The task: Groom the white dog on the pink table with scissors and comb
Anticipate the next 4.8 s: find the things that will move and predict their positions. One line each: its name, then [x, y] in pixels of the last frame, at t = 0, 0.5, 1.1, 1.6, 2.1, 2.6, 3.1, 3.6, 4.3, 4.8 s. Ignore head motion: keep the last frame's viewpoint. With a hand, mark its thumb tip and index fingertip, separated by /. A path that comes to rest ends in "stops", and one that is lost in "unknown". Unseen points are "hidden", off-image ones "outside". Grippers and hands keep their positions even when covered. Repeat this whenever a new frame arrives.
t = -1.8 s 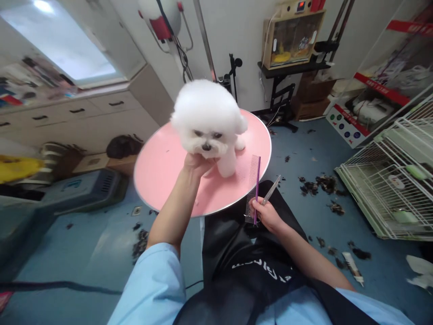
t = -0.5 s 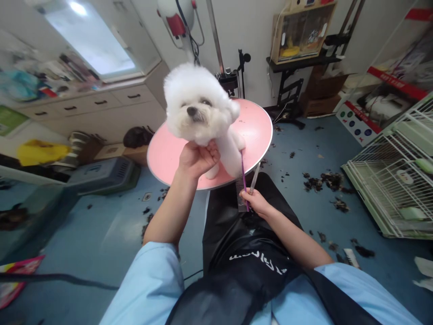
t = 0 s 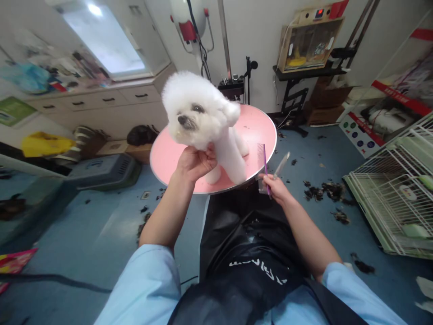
fluffy white dog: [205, 119] [209, 121] [205, 126] [204, 124] [201, 124] [200, 124] [198, 124] [198, 123] [190, 128] [197, 131]
purple metal comb: [265, 168] [264, 153] stops
curved steel grooming scissors: [278, 170] [284, 151] [241, 181] [243, 183] [245, 186] [245, 187] [247, 190] [248, 189] [244, 184] [245, 187]
left hand: [206, 146]/[207, 142] [211, 146]/[211, 143] [208, 141]/[209, 144] [206, 141]/[206, 146] [205, 139]/[206, 145] [203, 141]/[203, 146] [205, 140]/[204, 146] [203, 140]/[203, 145] [190, 142]/[194, 150] [188, 147]/[194, 153]
right hand: [259, 174]/[263, 182] [268, 159]/[269, 166] [233, 198]/[236, 189] [236, 199]/[238, 190] [239, 202]/[241, 193] [239, 204]/[241, 195] [238, 207]/[242, 197] [241, 206]/[244, 196] [243, 200]/[241, 191] [243, 201]/[242, 193]

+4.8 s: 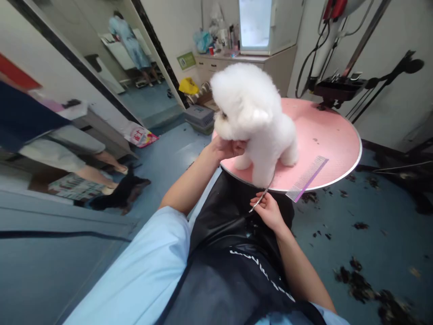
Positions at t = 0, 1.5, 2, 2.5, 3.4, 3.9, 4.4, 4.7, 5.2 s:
fluffy white dog: [254, 116] [249, 113] [250, 109] [250, 109] hidden hidden [251, 111] [249, 108] [241, 107]
curved steel grooming scissors: [262, 194] [260, 192] [263, 194] [257, 191] [256, 197] [253, 188] [255, 179] [257, 184] [252, 179]
right hand: [250, 203]/[256, 197] [246, 200]/[254, 194] [245, 203]/[253, 200] [244, 199]/[249, 195] [238, 202]/[244, 199] [234, 191]/[242, 189] [236, 182]/[242, 178] [236, 188]/[244, 185] [231, 187]/[239, 183]

